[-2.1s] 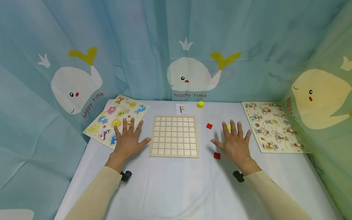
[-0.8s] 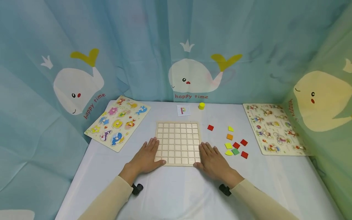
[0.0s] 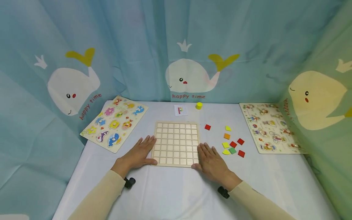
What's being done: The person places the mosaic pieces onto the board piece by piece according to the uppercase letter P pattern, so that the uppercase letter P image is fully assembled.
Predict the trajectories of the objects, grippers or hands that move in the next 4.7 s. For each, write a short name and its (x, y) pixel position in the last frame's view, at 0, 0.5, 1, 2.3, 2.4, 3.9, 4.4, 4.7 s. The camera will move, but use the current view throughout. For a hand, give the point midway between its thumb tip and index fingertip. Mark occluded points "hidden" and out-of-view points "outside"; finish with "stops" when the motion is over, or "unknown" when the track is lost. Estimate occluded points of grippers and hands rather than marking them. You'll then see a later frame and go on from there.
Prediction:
yellow quarter-circle tile: (228, 128) (228, 128) (228, 128) (227, 128) (227, 128) (219, 122) (205, 121) (200, 121)
right hand: (203, 156) (203, 156) (212, 147) (233, 127) (233, 128) (225, 123) (212, 121) (207, 121)

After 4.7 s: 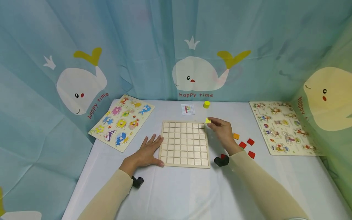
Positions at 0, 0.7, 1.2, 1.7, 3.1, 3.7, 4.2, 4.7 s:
yellow quarter-circle tile: (207, 121) (192, 126) (190, 129) stops
right hand: (215, 121) (200, 126) (197, 129) (197, 131) (201, 127) (230, 123) (245, 130) (244, 135)

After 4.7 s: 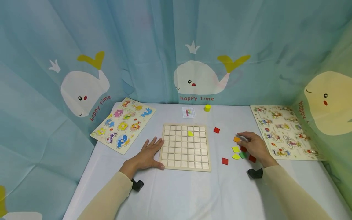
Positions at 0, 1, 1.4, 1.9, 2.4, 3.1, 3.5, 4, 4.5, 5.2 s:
orange square tile: (237, 139) (235, 137) (234, 136) (229, 130) (218, 129) (201, 129) (194, 128) (188, 129) (186, 130) (185, 132)
right hand: (245, 138) (243, 138) (242, 136) (238, 130) (226, 129) (210, 128) (202, 128) (196, 129) (194, 130) (193, 132)

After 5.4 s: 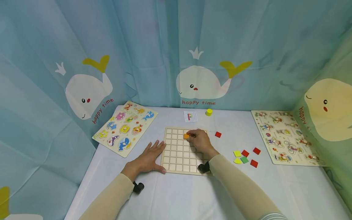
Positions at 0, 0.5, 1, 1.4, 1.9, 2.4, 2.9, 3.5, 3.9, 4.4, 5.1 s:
red square tile: (226, 165) (226, 165) (226, 165) (226, 165) (226, 165) (226, 165) (226, 165) (226, 159) (225, 157) (223, 148) (211, 139)
right hand: (194, 136) (194, 137) (197, 132) (206, 128) (232, 132) (241, 147) (233, 163) (232, 159) (232, 158) (230, 148) (219, 139)

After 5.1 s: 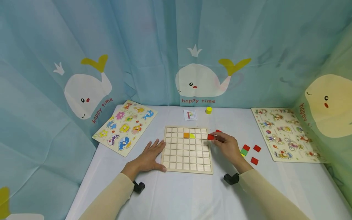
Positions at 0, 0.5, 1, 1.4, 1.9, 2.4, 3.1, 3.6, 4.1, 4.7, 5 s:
red square tile: (211, 137) (198, 133) (188, 131) (184, 132) (181, 134) stops
right hand: (219, 138) (206, 134) (195, 132) (191, 132) (188, 134) (187, 135) (187, 135) (189, 132) (207, 126) (226, 131) (225, 134)

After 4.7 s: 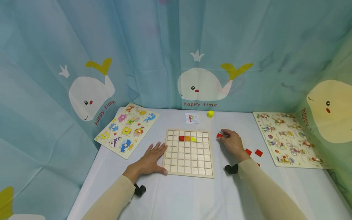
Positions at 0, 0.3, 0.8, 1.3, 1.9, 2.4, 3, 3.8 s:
red square tile: (219, 136) (218, 138) (218, 138) (220, 134) (216, 134) (210, 133) (197, 135) (183, 142)
right hand: (228, 135) (226, 137) (227, 138) (228, 135) (225, 135) (219, 134) (206, 135) (191, 142)

